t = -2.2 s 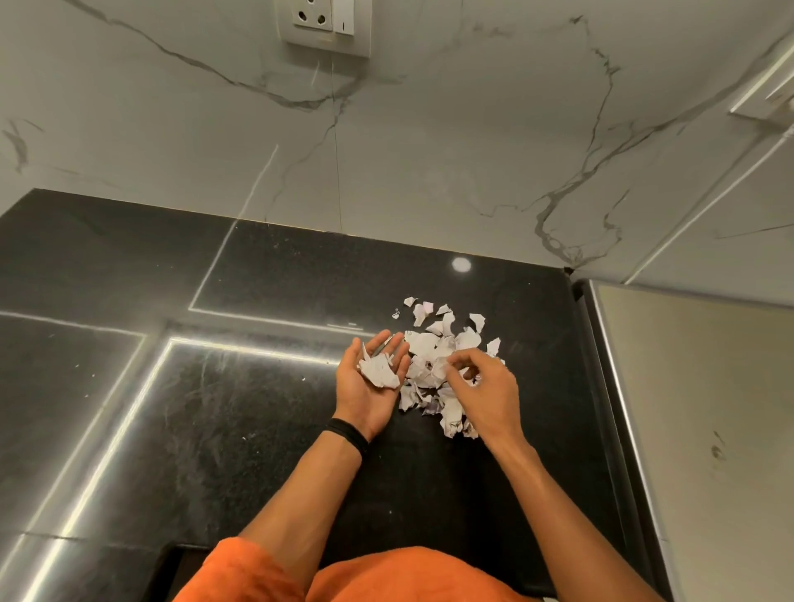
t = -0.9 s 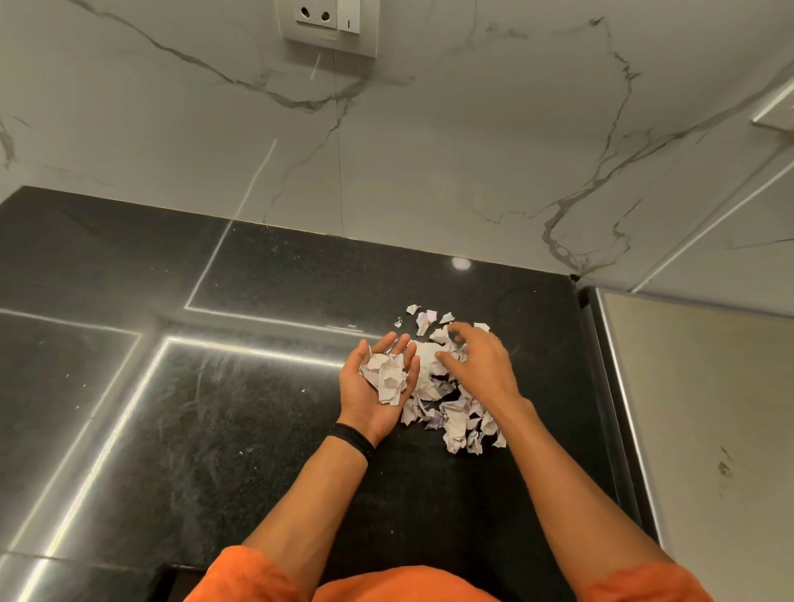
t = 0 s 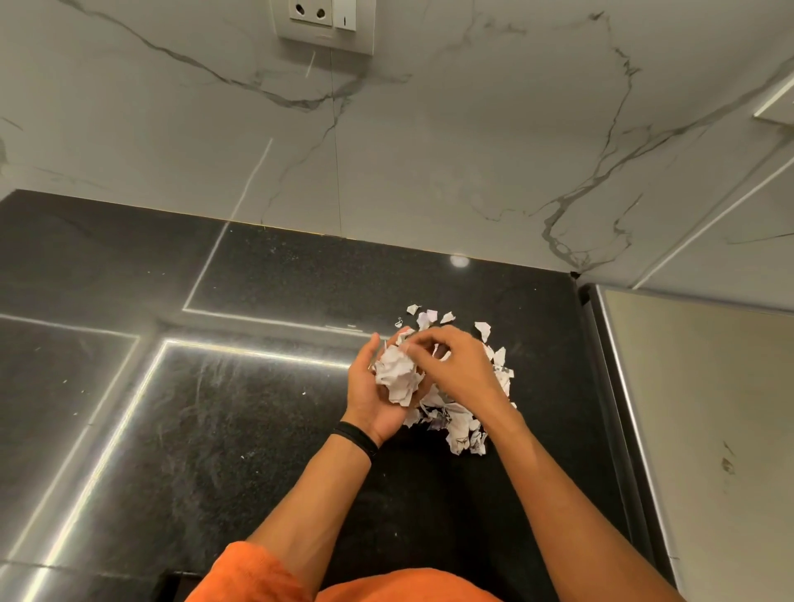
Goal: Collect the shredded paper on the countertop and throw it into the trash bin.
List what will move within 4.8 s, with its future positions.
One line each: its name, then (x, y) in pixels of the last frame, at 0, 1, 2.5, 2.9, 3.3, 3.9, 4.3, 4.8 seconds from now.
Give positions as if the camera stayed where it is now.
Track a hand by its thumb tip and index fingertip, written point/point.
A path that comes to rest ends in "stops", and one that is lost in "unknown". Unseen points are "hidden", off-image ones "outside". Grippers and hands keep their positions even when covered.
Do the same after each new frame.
bunch of white paper scraps: (397, 374) (379, 367) (382, 357) (373, 353) (354, 352) (378, 355) (340, 360) (351, 365)
left hand: (385, 336)/(411, 335) (364, 336)/(388, 333) (359, 328)/(390, 324) (356, 330)/(379, 322) (334, 330)/(357, 322) (362, 328)/(390, 321) (324, 334)/(346, 324) (333, 335)/(357, 329)
right hand: (408, 344)/(408, 346) (433, 363)/(433, 355) (380, 335)/(380, 331) (410, 299)/(408, 292) (400, 331)/(394, 332) (376, 322)/(370, 320) (400, 346)/(394, 330) (385, 327)/(383, 320)

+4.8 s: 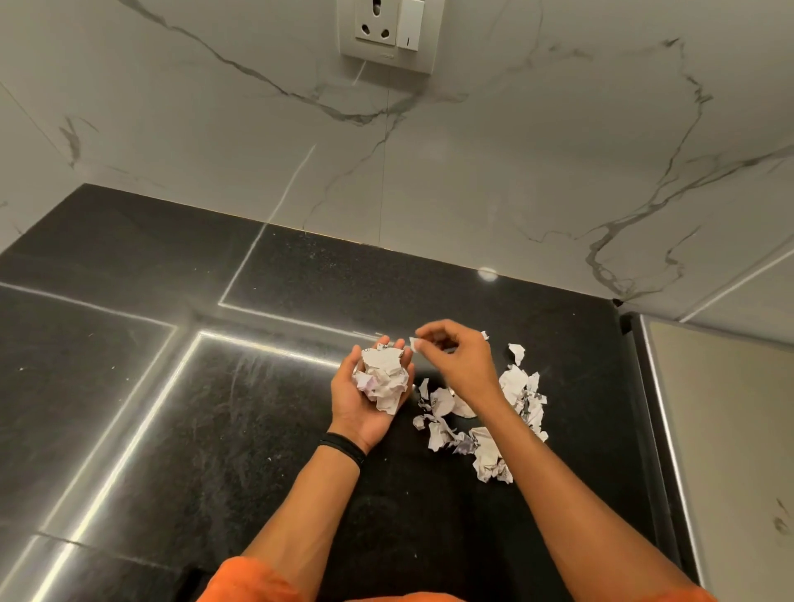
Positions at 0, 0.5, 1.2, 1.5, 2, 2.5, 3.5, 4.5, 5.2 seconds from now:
bunch of white paper scraps: (381, 377) (394, 373) (420, 379) (427, 379) (430, 374) (445, 377) (397, 373) (414, 373) (418, 379)
left hand: (366, 346)/(390, 342) (380, 343)/(406, 337) (406, 345)/(436, 348) (417, 344)/(444, 349) (419, 341)/(444, 341) (428, 346)/(465, 348) (383, 346)/(407, 336) (401, 342)/(427, 340) (404, 344)/(440, 347)
right hand: (419, 343)/(418, 336) (465, 334)/(463, 318) (438, 343)/(437, 334) (445, 337)/(436, 337) (527, 366)/(523, 350) (453, 345)/(453, 340) (464, 407)/(461, 387) (499, 375)/(498, 353) (418, 357)/(418, 342)

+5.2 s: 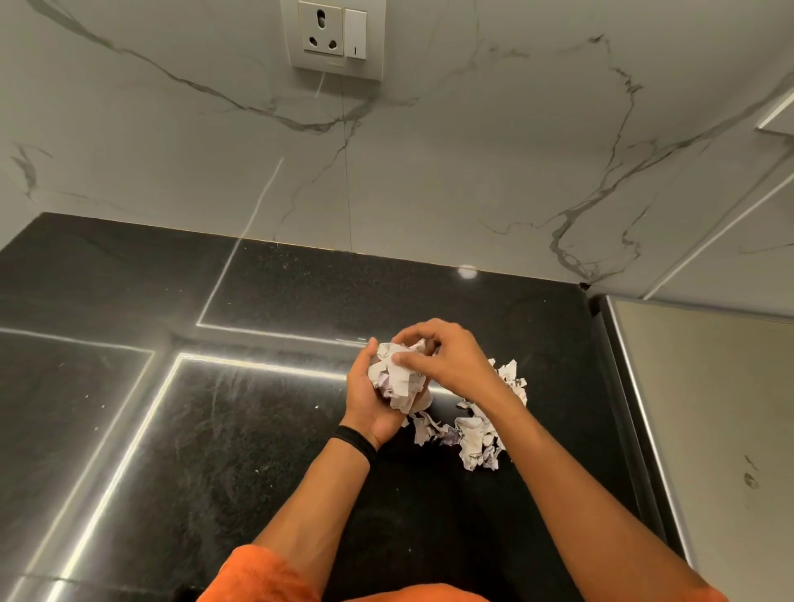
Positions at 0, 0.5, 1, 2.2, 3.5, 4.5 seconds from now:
bunch of white paper scraps: (398, 376) (340, 383) (369, 380) (359, 383) (367, 385) (381, 380)
left hand: (382, 343)/(417, 343) (319, 357)/(348, 349) (349, 354)/(379, 349) (338, 355)/(373, 349) (349, 358)/(378, 354) (359, 353)/(390, 348)
right hand: (395, 354)/(394, 339) (412, 401)/(409, 378) (394, 347)/(397, 337) (381, 349)/(384, 350) (426, 366)/(421, 358) (422, 415)/(419, 398)

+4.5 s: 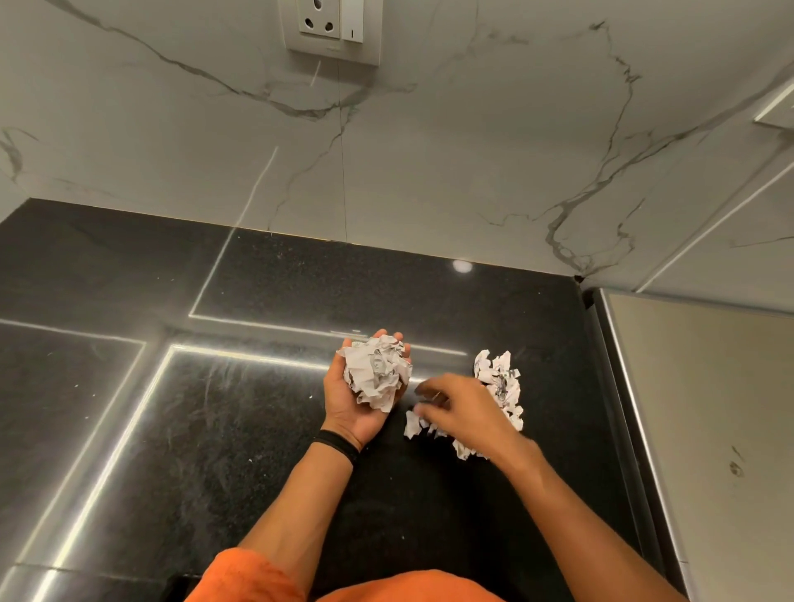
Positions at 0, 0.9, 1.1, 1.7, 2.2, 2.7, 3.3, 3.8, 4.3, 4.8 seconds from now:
bunch of white paper scraps: (376, 370) (394, 377) (404, 371) (412, 368) (427, 373) (421, 369) (374, 366) (378, 364) (397, 370) (316, 549)
left hand: (354, 343)/(385, 339) (376, 344)/(412, 343) (384, 341)/(419, 339) (392, 336)/(422, 337) (413, 340)/(447, 345) (402, 337)/(437, 340) (355, 338)/(384, 333) (363, 340)/(391, 337) (374, 343)/(406, 337) (268, 528)/(307, 483)
right hand: (416, 405)/(413, 388) (409, 359)/(408, 329) (484, 327)/(478, 316) (479, 356)/(479, 345) (441, 336)/(439, 326) (428, 359)/(418, 329) (411, 342)/(400, 312) (455, 326)/(452, 320) (431, 338)/(430, 326) (343, 484)/(337, 468)

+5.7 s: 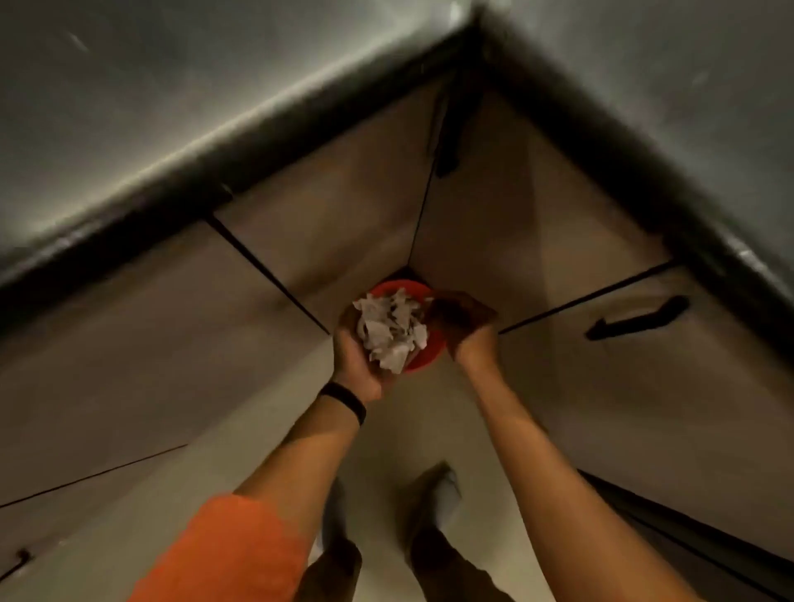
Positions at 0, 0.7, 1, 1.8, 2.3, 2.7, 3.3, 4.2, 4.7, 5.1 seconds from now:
right hand: (440, 320)/(436, 303) (418, 328)/(409, 324) (423, 324)/(414, 317) unknown

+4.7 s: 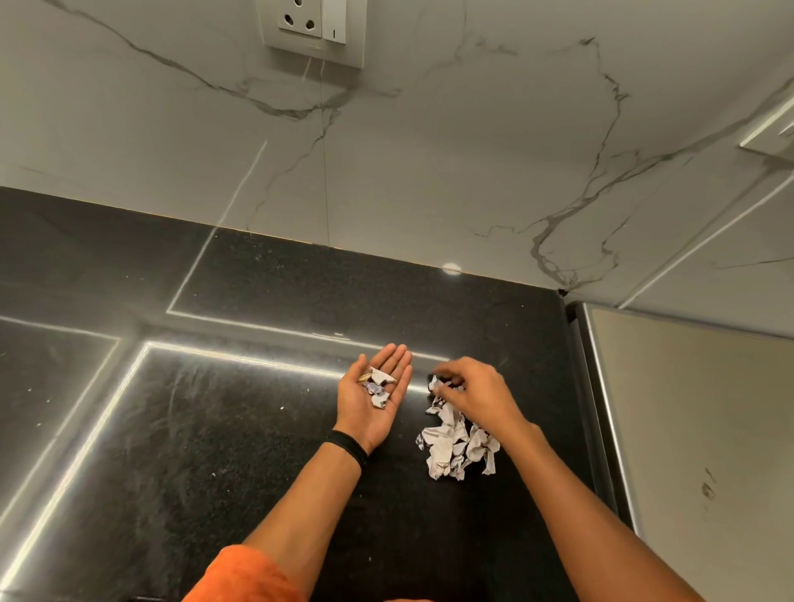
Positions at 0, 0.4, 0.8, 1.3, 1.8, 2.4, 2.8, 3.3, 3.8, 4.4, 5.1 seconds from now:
small bunch of white paper scraps: (377, 386) (390, 389) (404, 387) (410, 387) (397, 386) (401, 390) (413, 383) (373, 377) (362, 375) (373, 381) (364, 379)
left hand: (371, 359)/(399, 354) (383, 359)/(408, 356) (399, 358)/(426, 359) (404, 355)/(430, 359) (391, 356)/(419, 358) (396, 358)/(422, 362) (407, 356)/(434, 358) (365, 347)/(388, 345) (351, 348)/(376, 345) (364, 353)/(390, 351) (352, 354)/(378, 351)
right hand: (436, 387)/(432, 370) (435, 367)/(430, 361) (486, 367)/(481, 355) (473, 384)/(470, 379) (454, 387)/(450, 370) (461, 372)/(461, 362) (441, 351)/(430, 344) (440, 399)/(430, 389) (410, 422)/(400, 419) (427, 359)/(420, 350) (420, 351)/(417, 342)

